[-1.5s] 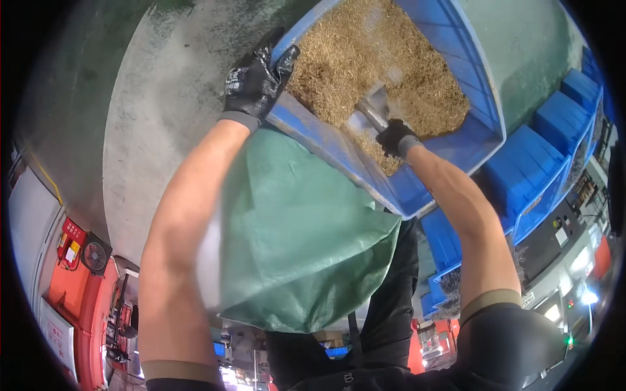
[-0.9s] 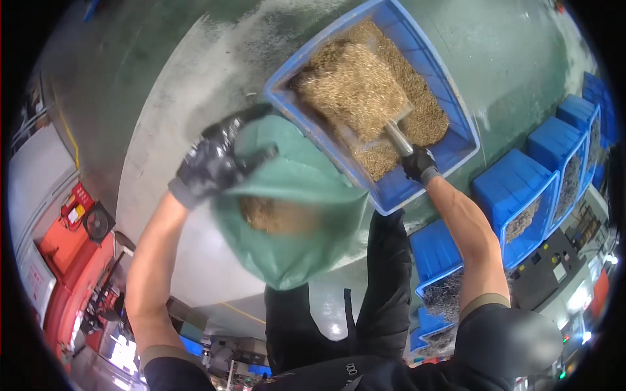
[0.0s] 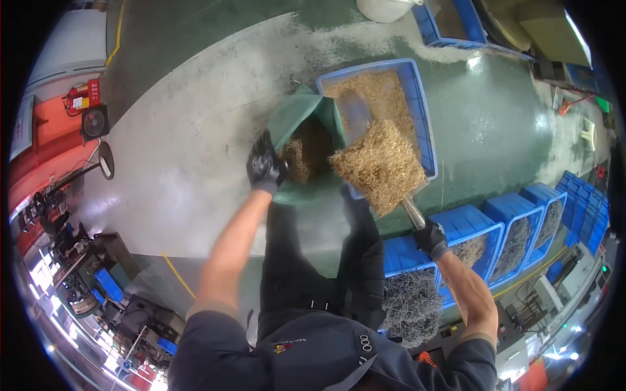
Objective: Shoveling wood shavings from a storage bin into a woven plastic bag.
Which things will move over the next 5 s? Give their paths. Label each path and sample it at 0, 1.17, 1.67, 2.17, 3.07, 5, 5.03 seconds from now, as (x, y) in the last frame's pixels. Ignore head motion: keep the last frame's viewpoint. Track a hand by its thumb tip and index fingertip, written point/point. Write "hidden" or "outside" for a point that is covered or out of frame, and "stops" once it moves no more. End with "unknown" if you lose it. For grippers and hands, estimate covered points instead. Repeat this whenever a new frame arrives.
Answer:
metal shovel with wooden handle: (409, 206) (384, 197) (385, 232) (346, 206) (352, 173) (366, 193) (367, 195)
green woven plastic bag: (305, 150) (294, 139) (306, 145) (301, 152) stops
left hand: (291, 148)/(270, 128) (273, 159)/(273, 156) (271, 161)/(269, 160) (266, 115)/(259, 110) (414, 104)/(427, 100) (320, 115)/(337, 101) (321, 117)/(335, 102)
right hand: (415, 230)/(418, 227) (411, 227)/(421, 225) (381, 267)/(380, 267) (332, 218)/(331, 222) (333, 186)/(326, 196) (343, 209)/(343, 210) (345, 214)/(344, 214)

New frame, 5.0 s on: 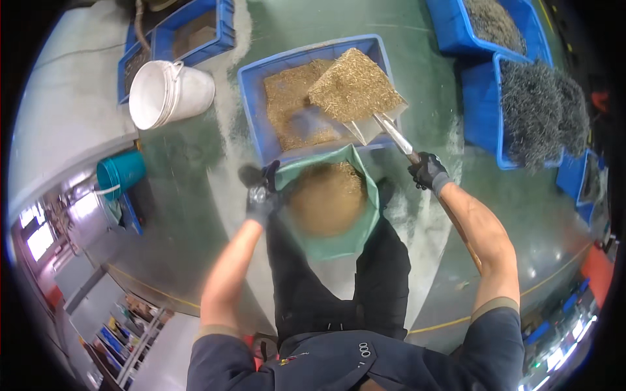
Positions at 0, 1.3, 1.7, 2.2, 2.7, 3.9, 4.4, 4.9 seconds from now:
metal shovel with wooden handle: (394, 134) (396, 217) (407, 227) (419, 207) (420, 133) (392, 71) (378, 68) (335, 85)
left hand: (289, 181)/(276, 163) (299, 165)/(299, 163) (302, 167)/(304, 165) (305, 170)/(308, 169) (306, 177)/(308, 178) (289, 180)/(289, 176) (260, 114)/(247, 112) (262, 114)/(250, 111)
right hand: (409, 167)/(412, 165) (441, 251)/(444, 242) (451, 262)/(457, 252) (469, 250)/(476, 237) (465, 183)/(473, 186) (424, 83)/(429, 83) (401, 70)/(407, 65) (355, 83)/(359, 80)

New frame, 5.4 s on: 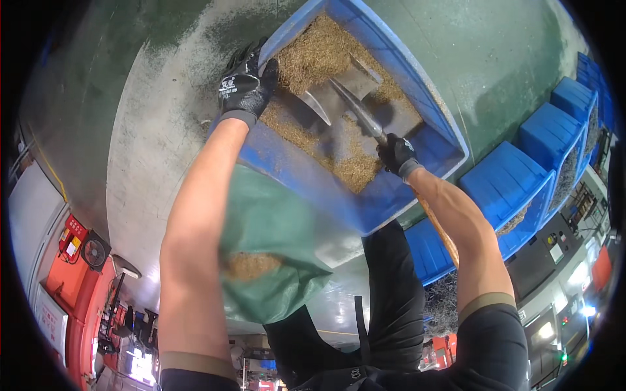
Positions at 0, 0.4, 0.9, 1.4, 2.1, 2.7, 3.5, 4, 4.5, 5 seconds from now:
metal shovel with wooden handle: (367, 120) (385, 133) (352, 145) (334, 142) (434, 200) (380, 286) (395, 307) (436, 285) (417, 200) (426, 194)
green woven plastic bag: (269, 249) (269, 249) (269, 249) (269, 249) (269, 249) (243, 250) (230, 254) (238, 260) (251, 283) (251, 283)
left hand: (273, 63)/(266, 41) (273, 62)/(268, 41) (273, 60)/(265, 41) (278, 59)/(267, 40) (236, 303)/(201, 288) (232, 276)/(232, 271) (238, 275)/(238, 269) (240, 274)/(241, 267) (237, 307)/(236, 300) (273, 332)/(273, 329)
right hand: (380, 148)/(384, 143) (401, 164)/(404, 158) (373, 168)/(377, 168) (354, 163)/(356, 160) (451, 242)/(452, 237) (418, 319)/(426, 310) (442, 336)/(448, 324) (479, 326)/(483, 320) (455, 252)/(463, 240) (466, 248)/(465, 241)

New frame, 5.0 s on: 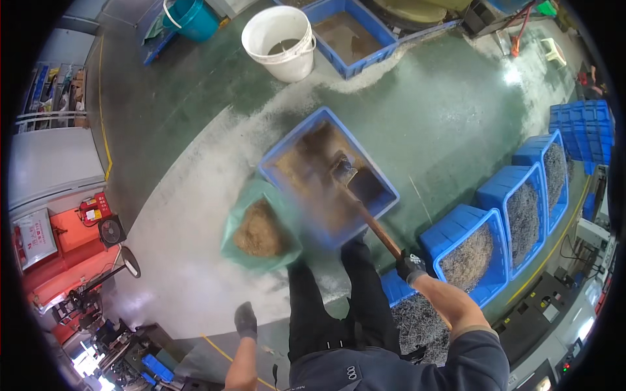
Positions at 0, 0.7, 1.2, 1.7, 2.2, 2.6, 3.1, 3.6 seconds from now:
metal shovel with wooden handle: (367, 217) (362, 222) (405, 232) (451, 148) (292, 81) outside outside outside
left hand: (249, 304)/(249, 305) (266, 318)/(270, 316) (299, 294)/(298, 285) (386, 189)/(375, 171) (345, 101)/(330, 102) outside outside outside
right hand: (399, 257)/(402, 256) (401, 255)/(402, 252) (418, 243)/(418, 236) (413, 241)/(399, 218) (515, 215)/(514, 216) (518, 202)/(515, 206) (533, 163)/(530, 166) (551, 211)/(546, 206)

